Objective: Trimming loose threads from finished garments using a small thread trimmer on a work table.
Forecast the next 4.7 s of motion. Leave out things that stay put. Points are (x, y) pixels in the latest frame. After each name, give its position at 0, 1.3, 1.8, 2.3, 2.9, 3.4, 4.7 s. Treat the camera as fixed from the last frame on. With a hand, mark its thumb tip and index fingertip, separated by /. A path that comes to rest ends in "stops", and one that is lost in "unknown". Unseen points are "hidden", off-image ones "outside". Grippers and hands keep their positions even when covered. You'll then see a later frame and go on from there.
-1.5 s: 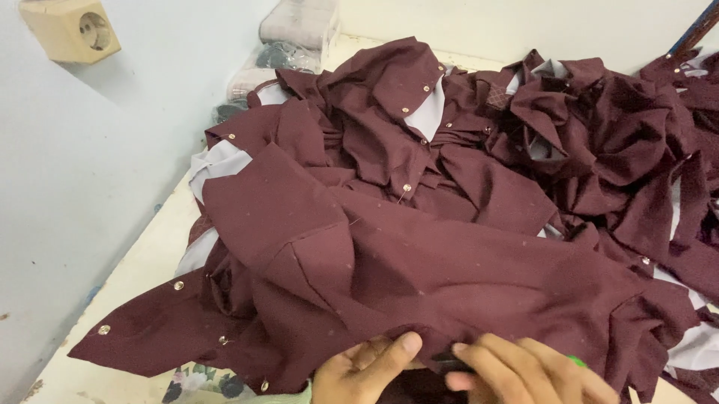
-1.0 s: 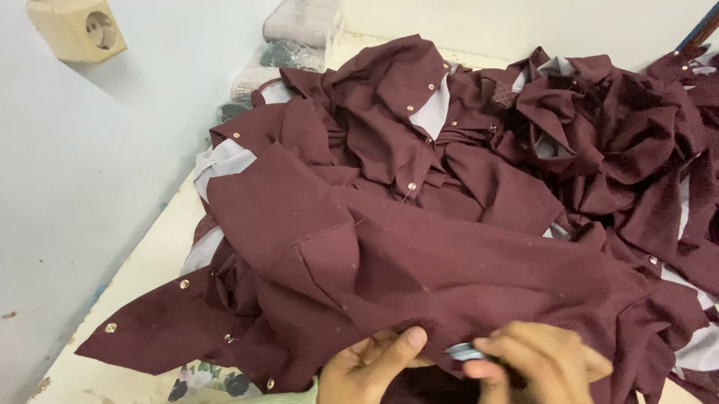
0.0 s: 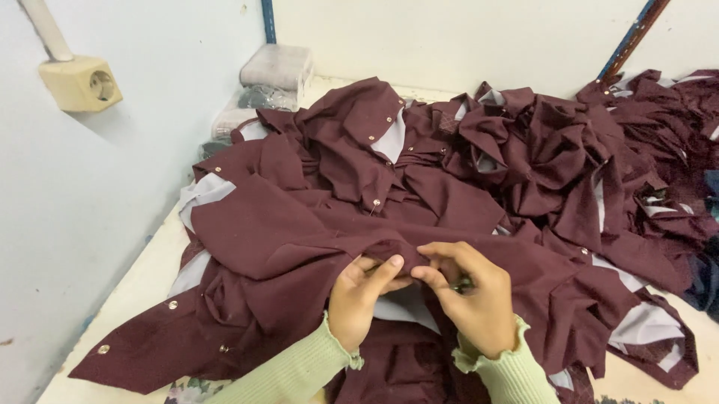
green and black thread trimmer: (463, 284) (413, 344) (424, 346) (423, 350) (424, 348) (433, 337) (490, 332)
maroon shirt with grey lining: (399, 247) (422, 288) (414, 293) (408, 291) (412, 288) (406, 289) (405, 281)
left hand: (399, 259)/(406, 263) (395, 331)/(393, 341) (389, 326)/(393, 338) (382, 328)/(374, 339) (382, 321)/(376, 313) (384, 322)/(381, 340) (353, 303)/(361, 325)
right hand: (415, 270)/(420, 253) (390, 339)/(404, 323) (417, 326)/(413, 323) (402, 330)/(399, 321) (395, 329)/(392, 317) (403, 317)/(405, 319) (467, 299)/(464, 303)

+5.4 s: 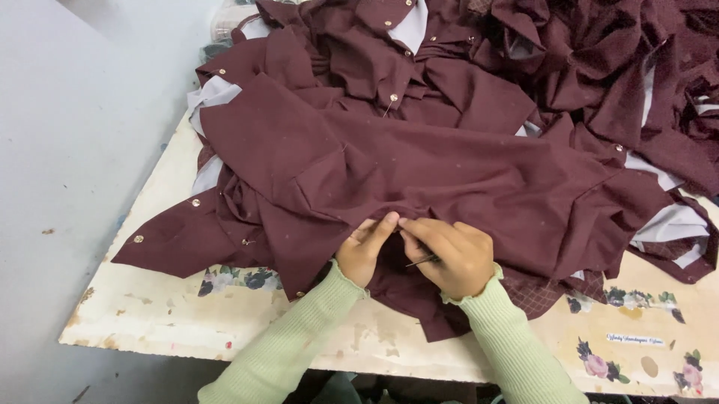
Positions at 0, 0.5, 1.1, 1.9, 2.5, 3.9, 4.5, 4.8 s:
green and black thread trimmer: (427, 258) (447, 212) (432, 219) (480, 254) (464, 273) (470, 268) (459, 247) (466, 247)
left hand: (393, 222)/(394, 228) (388, 226)/(387, 214) (393, 220)/(391, 216) (393, 215)/(416, 226) (403, 220)/(381, 252) (419, 243)/(400, 266) (418, 242)/(419, 253) (421, 247)/(394, 275)
right hand: (409, 233)/(402, 226) (450, 215)/(438, 197) (426, 218)/(426, 213) (439, 228)/(442, 212) (416, 272)/(440, 234) (415, 277)/(439, 238) (465, 242)/(458, 235) (468, 240)/(468, 237)

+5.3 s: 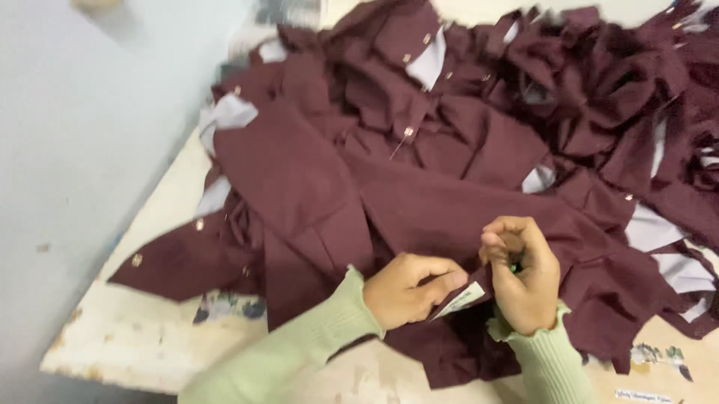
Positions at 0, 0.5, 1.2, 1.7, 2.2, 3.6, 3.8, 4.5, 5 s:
green and black thread trimmer: (516, 267) (489, 317) (502, 317) (488, 273) (476, 280) (464, 283) (463, 283) (522, 274) (483, 283)
left hand: (461, 276)/(465, 294) (449, 267)/(456, 259) (446, 282)/(454, 279) (436, 281)/(445, 272) (436, 283)/(449, 276) (430, 278)/(437, 272) (429, 277)/(438, 273) (429, 290)/(441, 286) (428, 261)/(419, 265)
right hand: (493, 233)/(491, 238) (459, 272)/(479, 268) (457, 287)/(465, 267) (476, 276)/(476, 257) (470, 277)/(466, 273) (476, 277)/(470, 274) (473, 277)/(468, 274) (478, 240)/(480, 231) (429, 312)/(456, 261)

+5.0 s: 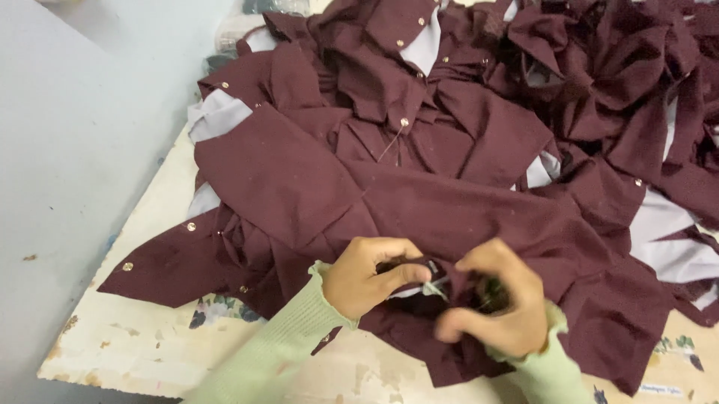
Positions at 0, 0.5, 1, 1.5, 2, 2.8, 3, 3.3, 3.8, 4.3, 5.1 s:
green and black thread trimmer: (490, 294) (487, 308) (477, 355) (467, 280) (476, 282) (611, 274) (491, 301) (506, 295) (474, 343) (510, 280) (574, 299)
maroon shirt with grey lining: (433, 224) (438, 227) (438, 231) (440, 227) (440, 228) (445, 247) (452, 247) (441, 242) (442, 245) (430, 240) (432, 246)
left hand: (431, 272)/(421, 275) (419, 276)/(415, 288) (441, 291)/(432, 290) (442, 287)/(436, 283) (436, 282)/(434, 282) (434, 283)/(430, 277) (448, 294)/(446, 257) (418, 264)/(415, 282) (432, 283)/(421, 281) (212, 156)/(176, 158) (458, 297)/(466, 309)
right hand: (432, 324)/(460, 271) (446, 284)/(442, 282) (436, 312)/(443, 300) (481, 270)/(470, 273) (479, 276)/(473, 272) (576, 214)/(607, 213) (462, 291)/(451, 288) (463, 281)/(463, 293) (455, 288)/(453, 291) (506, 248)/(499, 234) (531, 257)/(530, 259)

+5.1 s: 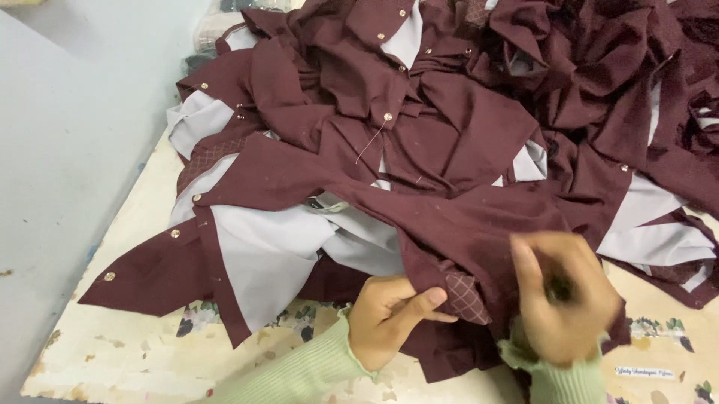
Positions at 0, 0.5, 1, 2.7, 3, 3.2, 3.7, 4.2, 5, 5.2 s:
green and black thread trimmer: (559, 290) (540, 346) (492, 314) hidden hidden hidden (467, 229) (483, 257) (487, 218) (476, 229)
maroon shirt with grey lining: (416, 241) (420, 240) (414, 236) (444, 182) (444, 229) (429, 249) (416, 265) (422, 265) (430, 263) (431, 267)
left hand: (443, 293)/(452, 304) (449, 296)/(453, 302) (447, 300)/(446, 312) (201, 70)/(197, 49) (238, 114)/(265, 103) (328, 154)/(314, 133) (356, 206)/(366, 209) (389, 250)/(379, 233) (417, 270)/(403, 246) (417, 270)/(417, 241)
right hand: (515, 248)/(515, 250) (489, 342)/(505, 289) (497, 306)/(488, 304) outside outside (598, 133)/(604, 124) (432, 211)/(425, 188) (445, 243)/(439, 231) (511, 226)/(476, 194) (465, 241)/(454, 217)

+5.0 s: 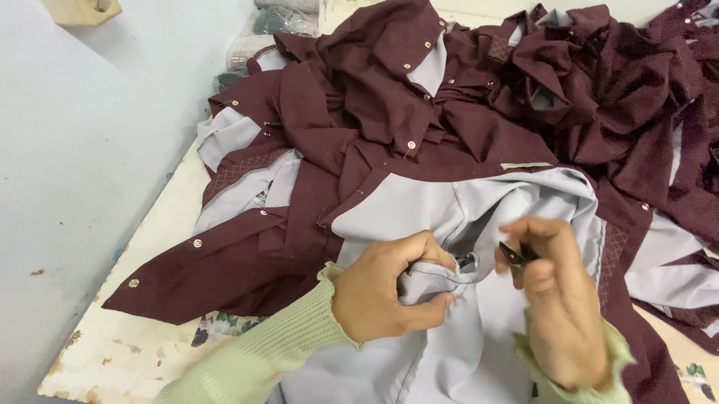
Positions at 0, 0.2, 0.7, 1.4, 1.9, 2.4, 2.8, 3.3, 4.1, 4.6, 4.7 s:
green and black thread trimmer: (520, 258) (507, 267) (505, 299) (558, 315) (491, 268) (521, 285) (531, 355) (485, 352) (470, 384) (510, 353) (500, 367)
left hand: (447, 303)/(434, 279) (447, 303)/(447, 275) (472, 310)/(436, 282) (468, 288)/(457, 271) (443, 270)/(408, 255) (415, 280)/(428, 258) (413, 303)/(419, 308) (421, 310)/(399, 331) (426, 306)/(432, 309) (417, 318)/(401, 337) (432, 321)/(435, 321)
right hand: (547, 270)/(507, 232) (497, 279)/(484, 253) (460, 303)/(451, 257) (513, 279)/(508, 279) (489, 264)/(493, 261) (453, 287)/(481, 265) (449, 314)/(453, 302) (441, 318)/(425, 326) (435, 317)/(445, 315) (456, 331)/(457, 323) (441, 335)/(446, 323)

